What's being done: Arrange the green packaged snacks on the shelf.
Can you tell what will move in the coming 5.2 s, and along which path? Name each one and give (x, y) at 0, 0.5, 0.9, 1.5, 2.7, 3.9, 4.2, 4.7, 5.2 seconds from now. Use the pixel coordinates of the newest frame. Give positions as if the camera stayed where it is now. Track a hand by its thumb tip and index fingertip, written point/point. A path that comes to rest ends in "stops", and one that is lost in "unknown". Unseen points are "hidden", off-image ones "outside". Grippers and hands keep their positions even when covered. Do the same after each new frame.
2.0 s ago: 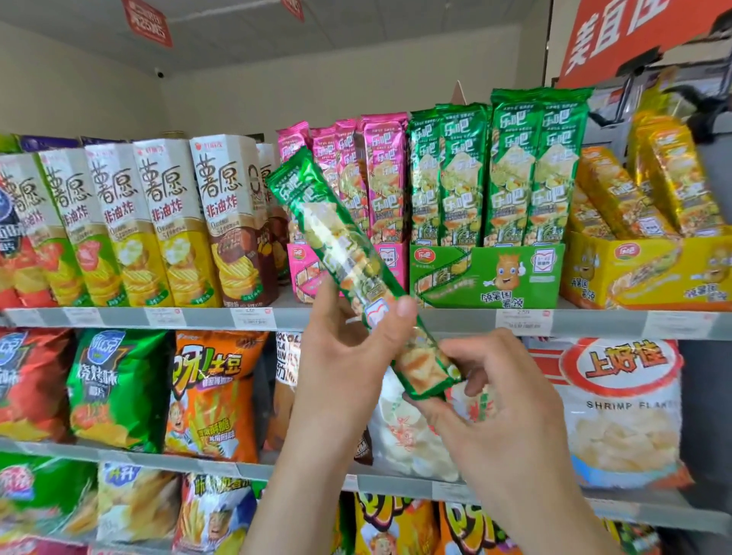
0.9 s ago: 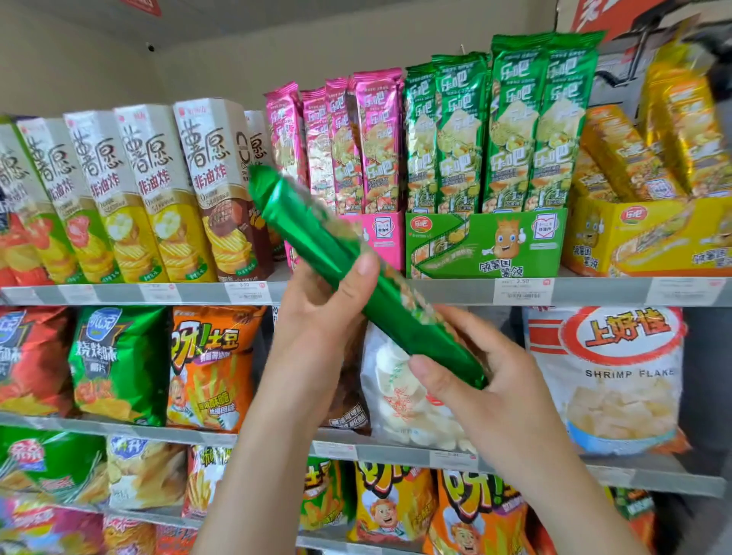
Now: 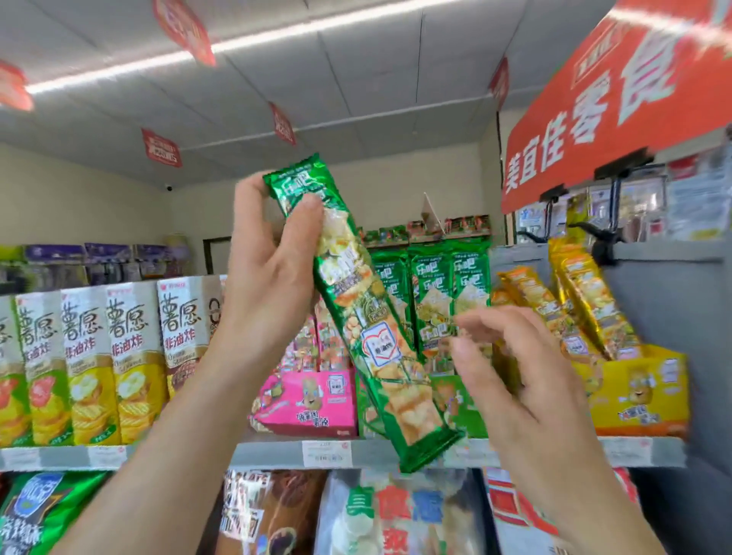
long green snack packet: (359, 311) (344, 102) (418, 181) (432, 236) hidden hidden hidden hidden hidden
long green snack packet: hidden hidden hidden hidden hidden (350, 151) (366, 210) (345, 312) (333, 346)
left hand: (308, 196)/(306, 194) (289, 8)/outside (409, 122)/(394, 97) (437, 245)/(431, 233) (439, 227)/(436, 236) (232, 83)/(237, 87) (235, 161)/(244, 158) (266, 191)/(282, 212) (277, 229)/(301, 230)
right hand: (460, 346)/(447, 326) (435, 253)/(433, 246) (438, 260)/(442, 255) (443, 262)/(455, 244) (463, 251)/(439, 234) (462, 207)/(458, 156) (452, 270)/(465, 210) (418, 413)/(419, 338) (389, 470)/(395, 390)

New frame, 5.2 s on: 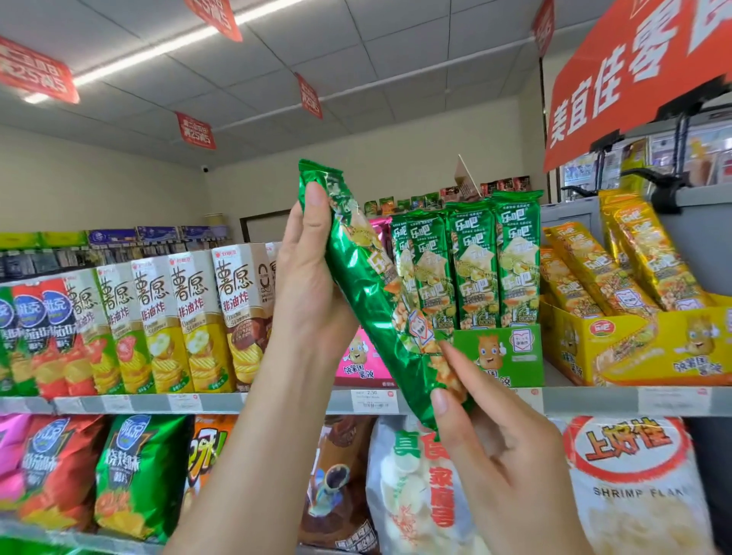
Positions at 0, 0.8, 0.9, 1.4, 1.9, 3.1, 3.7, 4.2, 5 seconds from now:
long green snack packet: (381, 295) (378, 299) (375, 300) (379, 277) (371, 300) (437, 398) (430, 320) (469, 227) (428, 131)
left hand: (324, 186)/(343, 189) (405, 291)/(414, 311) (399, 295)/(404, 305) (417, 325)/(414, 310) (378, 325)/(393, 326) (450, 475)/(417, 398) (450, 321)/(382, 239) (435, 130)/(435, 123) (403, 74)/(386, 63)
right hand: (439, 404)/(442, 334) (432, 394)/(434, 342) (428, 400)/(422, 348) (417, 399)/(412, 374) (390, 431)/(418, 365) (448, 281)/(443, 282) (455, 304)/(453, 254) (527, 256)/(473, 285) (482, 200)/(468, 224)

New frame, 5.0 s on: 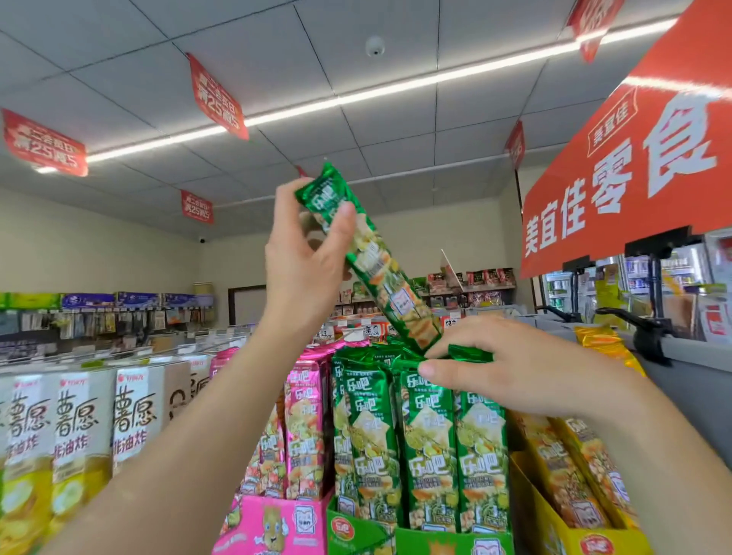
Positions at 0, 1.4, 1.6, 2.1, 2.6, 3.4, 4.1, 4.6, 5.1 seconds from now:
long green snack packet: hidden hidden hidden hidden (427, 333) (481, 224) (525, 270) (502, 467) outside
left hand: (345, 205)/(328, 193) (458, 340)/(434, 362) (422, 339)/(408, 360) (440, 353)/(477, 342) (412, 343)/(405, 361) (420, 337)/(428, 336) (418, 455)/(435, 389) outside outside
right hand: (424, 366)/(419, 374) (451, 353)/(426, 327) (451, 332)/(453, 364) (430, 330)/(433, 344) (429, 318)/(427, 326) (579, 122)/(558, 128) (682, 139)/(623, 149) (507, 370)/(555, 254) (467, 514)/(528, 342)

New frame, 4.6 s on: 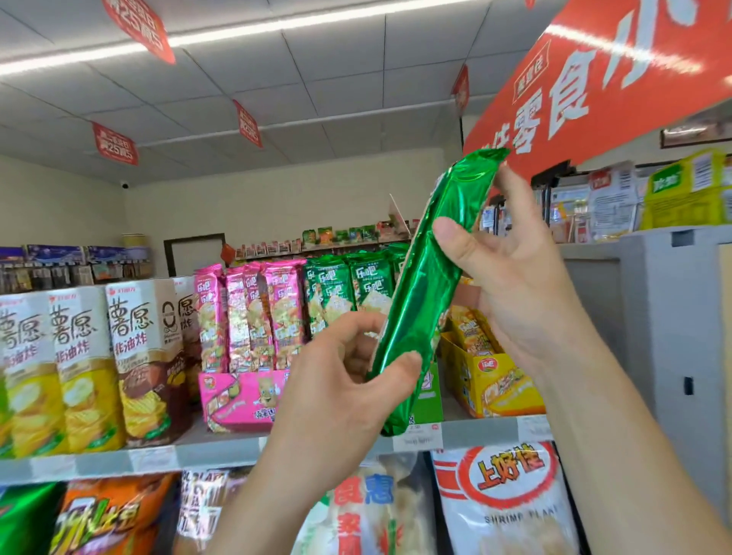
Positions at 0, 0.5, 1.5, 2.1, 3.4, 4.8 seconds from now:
long green snack packet: (429, 286) (407, 358) (382, 353) (396, 346) (454, 337) (411, 395)
left hand: (422, 356)/(416, 336) (418, 374)/(413, 338) (351, 235)/(370, 261) (362, 222)/(367, 252) (364, 349)/(376, 325) (343, 281)/(345, 284)
right hand: (433, 227)/(467, 163) (409, 291)/(445, 209) (387, 425)/(389, 376) (370, 453)/(417, 373) (534, 329)/(543, 313) (412, 413)/(386, 357)

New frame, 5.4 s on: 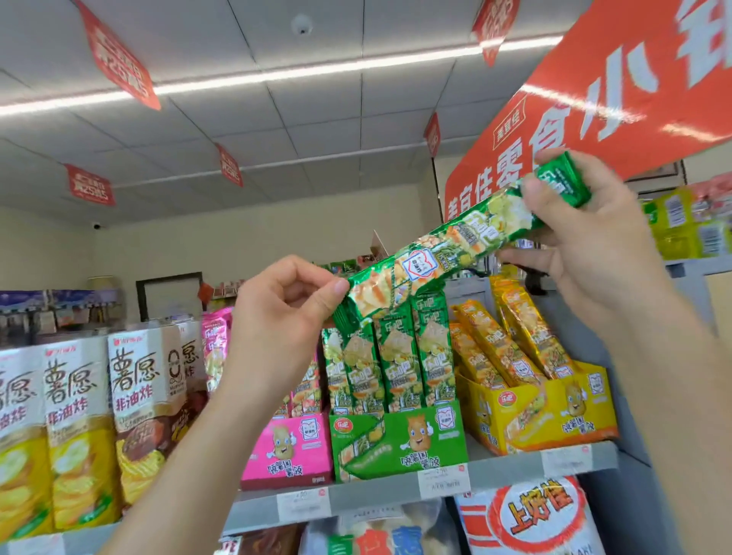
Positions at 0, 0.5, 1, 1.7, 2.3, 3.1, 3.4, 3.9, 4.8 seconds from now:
long green snack packet: (457, 243) (474, 143) (408, 215) (396, 235) (389, 293) hidden hidden hidden hidden
long green snack packet: (363, 366) (363, 366) (363, 366) (363, 366) (363, 366) (363, 366) (363, 366) (372, 351) (320, 466)
left hand: (341, 281)/(337, 293) (418, 314)/(394, 269) (412, 301)/(410, 284) (382, 286)/(382, 291) (382, 290)/(382, 298) (411, 309)/(393, 277) (387, 344)/(369, 287) (371, 311)/(362, 288) (265, 352)/(281, 332)
right hand: (521, 183)/(532, 160) (490, 91)/(546, 54) (404, 177)/(431, 149) (384, 196)/(394, 172) (378, 293)/(386, 298) (375, 273)/(367, 286) (379, 310)/(374, 296) (396, 306)/(384, 297) (327, 536)/(323, 440)

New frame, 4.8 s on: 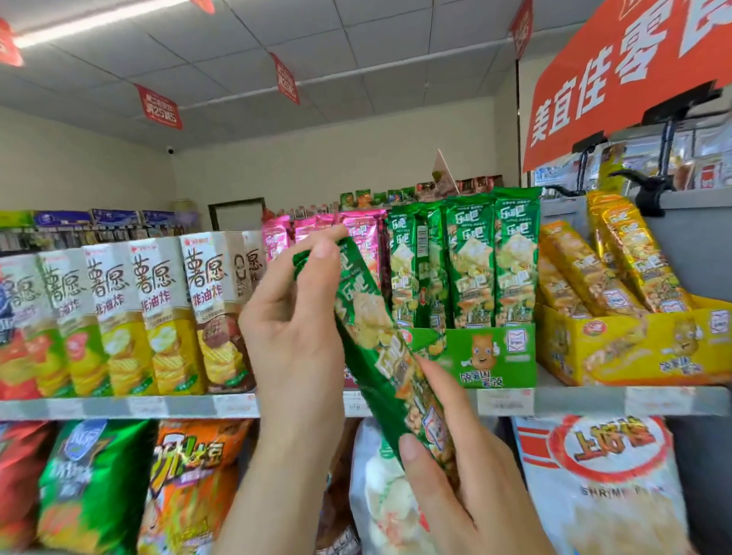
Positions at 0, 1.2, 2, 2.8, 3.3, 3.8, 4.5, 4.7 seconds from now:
long green snack packet: (387, 364) (419, 435) (406, 379) (383, 361) (389, 374) (403, 380) (444, 336) (459, 335)
left hand: (326, 244)/(343, 228) (434, 368)/(416, 362) (437, 383)/(405, 342) (409, 389)/(349, 340) (382, 333)/(360, 311) (398, 326)/(402, 323) (435, 261)/(410, 231) (456, 248)/(445, 227)
right hand: (387, 433)/(386, 345) (448, 461)/(421, 418) (449, 424)/(419, 408) (398, 434)/(427, 404) (450, 423)/(420, 411) (438, 454)/(414, 430) (446, 422)/(480, 383) (447, 411)/(476, 362)

